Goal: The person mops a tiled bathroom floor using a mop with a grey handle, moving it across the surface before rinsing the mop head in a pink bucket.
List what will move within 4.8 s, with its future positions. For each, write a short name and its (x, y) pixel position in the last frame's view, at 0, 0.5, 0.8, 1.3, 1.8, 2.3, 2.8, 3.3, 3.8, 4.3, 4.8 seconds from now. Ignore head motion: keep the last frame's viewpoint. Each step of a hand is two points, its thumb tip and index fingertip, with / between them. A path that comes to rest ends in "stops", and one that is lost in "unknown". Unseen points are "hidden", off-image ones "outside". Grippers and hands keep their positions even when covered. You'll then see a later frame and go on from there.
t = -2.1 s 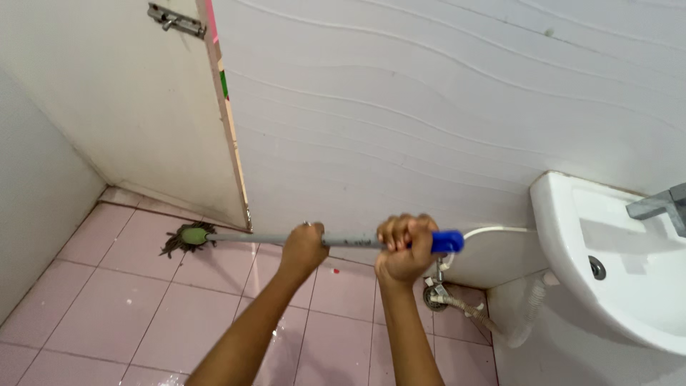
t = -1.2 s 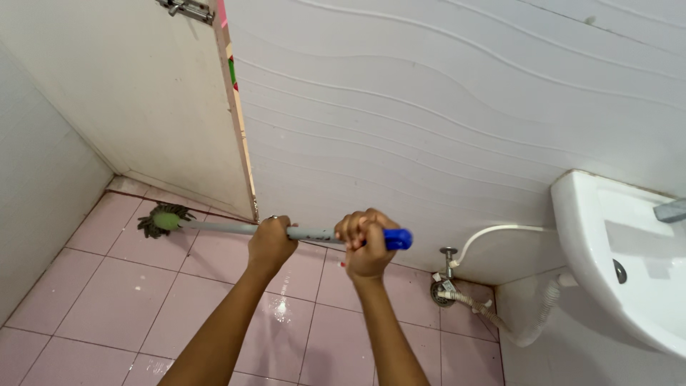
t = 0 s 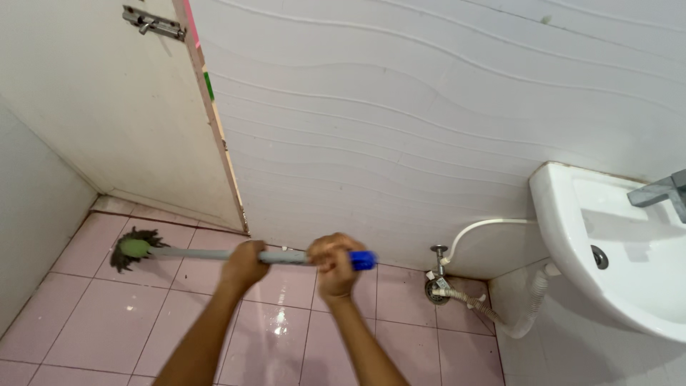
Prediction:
mop with grey handle: (225, 254) (212, 275) (225, 285) (213, 293) (163, 302) (207, 309) (203, 310) (157, 327) (238, 315) (236, 315) (148, 334)
left hand: (265, 258)/(262, 256) (260, 266)/(257, 270) (274, 264)/(267, 270) (265, 274)/(261, 277) (224, 287)/(218, 288) (265, 273)/(255, 282) (260, 279)/(253, 285) (216, 300)/(210, 306) (297, 275)/(290, 279) (293, 284)/(286, 288) (207, 301)/(204, 306)
right hand: (331, 246)/(329, 259) (329, 248)/(332, 269) (352, 233)/(363, 256) (339, 259)/(345, 278) (275, 290)/(284, 310) (336, 236)/(348, 257) (334, 249)/(344, 270) (275, 286)/(285, 304) (384, 229)/(397, 251) (382, 246)/(390, 268) (266, 280)/(276, 299)

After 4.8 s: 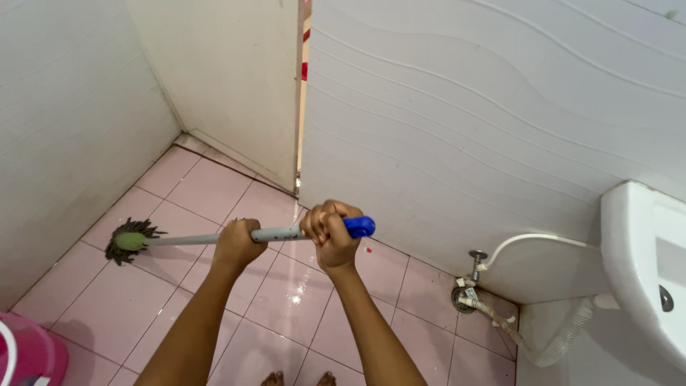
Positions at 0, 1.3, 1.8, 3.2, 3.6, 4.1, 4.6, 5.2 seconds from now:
mop with grey handle: (214, 239) (192, 262) (222, 262) (200, 264) (226, 267) (186, 276) (181, 275) (231, 291)
left hand: (259, 232)/(256, 236) (240, 255)/(235, 258) (276, 241)/(268, 246) (253, 245)/(248, 251) (279, 242)/(271, 249) (241, 262)/(236, 267) (239, 254)/(233, 262) (294, 269)/(279, 277)
right hand: (325, 214)/(331, 232) (307, 234)/(311, 253) (354, 200)/(363, 222) (324, 205)/(332, 224) (358, 191)/(369, 210) (311, 225)/(317, 242) (305, 218)/(313, 238) (385, 227)/(391, 250)

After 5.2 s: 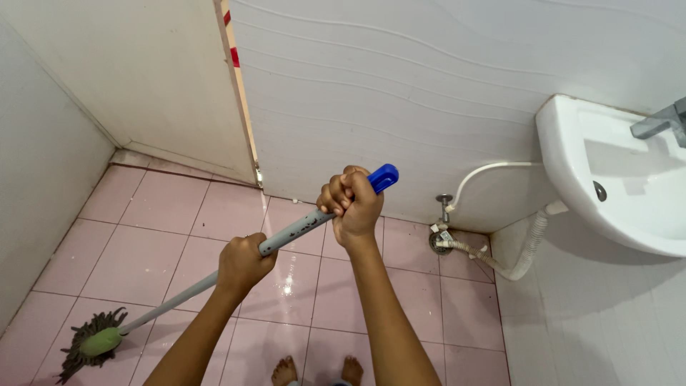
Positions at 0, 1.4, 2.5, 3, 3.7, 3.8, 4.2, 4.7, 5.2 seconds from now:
mop with grey handle: (214, 278) (218, 277) (296, 208) (304, 201) (217, 198) (200, 198) (179, 197) (175, 225) (157, 225)
left hand: (273, 246)/(260, 257) (258, 256)/(255, 257) (322, 192)/(318, 194) (332, 193)/(327, 197) (253, 201)/(249, 195) (237, 204)/(233, 198) (238, 199)/(227, 199) (243, 213)/(239, 215) (233, 219)/(223, 226)
right hand: (347, 179)/(358, 197) (331, 204)/(341, 220) (418, 156)/(428, 178) (423, 157)/(434, 180) (292, 196)/(302, 211) (265, 201)/(279, 215) (251, 196)/(264, 213) (262, 202)/(273, 229) (242, 229)/(252, 254)

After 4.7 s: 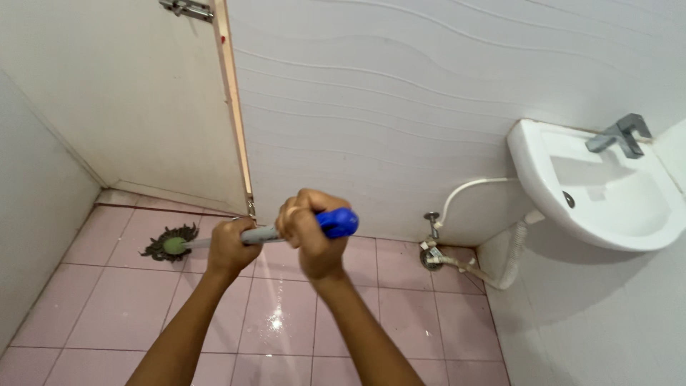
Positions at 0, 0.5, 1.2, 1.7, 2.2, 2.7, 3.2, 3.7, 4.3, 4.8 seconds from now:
mop with grey handle: (208, 242) (190, 244) (150, 227) (168, 232) (168, 235) (185, 227) (225, 242) (219, 243) (199, 239) (240, 257)
left hand: (257, 234)/(254, 235) (247, 240)/(238, 247) (214, 235)/(211, 233) (236, 236)/(231, 236) (238, 234)/(226, 240) (241, 234)/(233, 236) (292, 241)/(282, 244) (281, 244)/(272, 246) (251, 251)/(246, 247) (305, 255)/(292, 268)
right hand: (297, 211)/(307, 233) (280, 235)/(289, 255) (223, 220)/(228, 238) (269, 213)/(269, 238) (261, 227)/(265, 248) (273, 233)/(274, 252) (347, 222)/(350, 249) (328, 239)/(332, 260) (285, 257)/(284, 272) (359, 272)/(361, 288)

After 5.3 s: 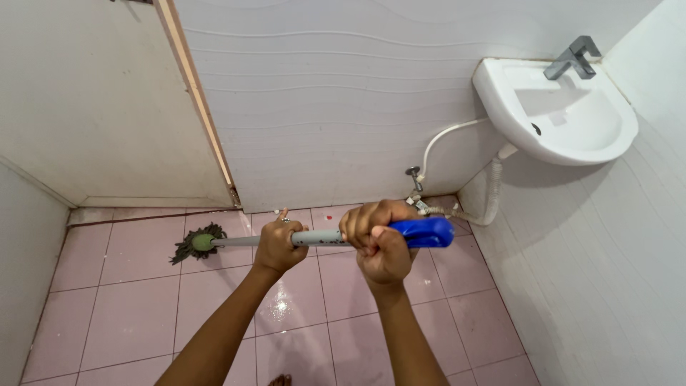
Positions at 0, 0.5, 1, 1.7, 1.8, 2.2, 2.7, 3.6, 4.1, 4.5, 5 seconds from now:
mop with grey handle: (256, 240) (241, 226) (267, 232) (252, 234) (250, 231) (254, 224) (281, 241) (262, 232) (270, 236) (259, 239) (239, 235)
left hand: (305, 231)/(300, 239) (284, 223)/(279, 227) (313, 221)/(308, 228) (302, 229)/(294, 234) (298, 230)/(290, 235) (297, 223)/(293, 226) (332, 228)/(322, 236) (299, 236)/(294, 237) (322, 219)/(311, 230) (311, 228)/(299, 240) (283, 238)/(274, 244)
right hand: (376, 231)/(381, 242) (342, 222)/(347, 233) (388, 210)/(390, 222) (361, 232)/(368, 242) (357, 236)/(362, 246) (360, 214)/(362, 228) (418, 201)/(420, 220) (369, 230)/(372, 243) (400, 191)/(403, 212) (383, 221)/(387, 235) (340, 240)/(344, 251)

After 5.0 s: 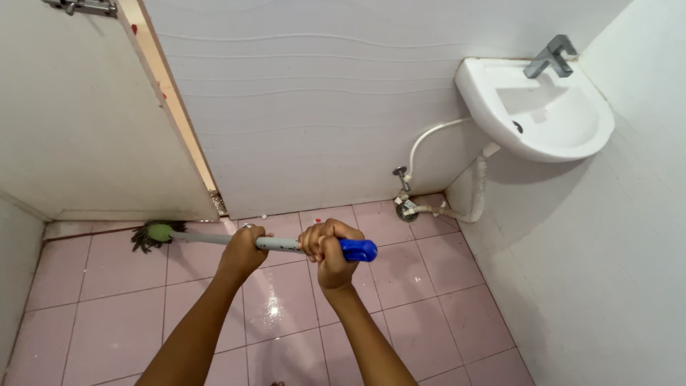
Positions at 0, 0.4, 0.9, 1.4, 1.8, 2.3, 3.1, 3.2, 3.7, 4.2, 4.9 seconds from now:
mop with grey handle: (226, 239) (223, 238) (233, 242) (218, 238) (237, 238) (249, 242) (224, 234) (227, 232) (259, 239) (253, 239) (258, 235)
left hand: (273, 240)/(264, 246) (276, 236)/(272, 237) (291, 231)/(282, 237) (262, 237)/(251, 243) (280, 237)/(272, 240) (300, 224)/(290, 234) (272, 231)/(265, 235) (274, 231)/(265, 235) (304, 229)/(300, 233) (298, 226)/(290, 236) (300, 230)/(291, 236)
right hand: (327, 240)/(331, 251) (336, 219)/(336, 237) (353, 215)/(358, 230) (309, 244)/(315, 256) (339, 235)/(341, 249) (371, 205)/(373, 220) (325, 230)/(331, 243) (327, 229)/(332, 243) (373, 216)/(384, 230) (364, 229)/(370, 241) (368, 228)/(373, 244)

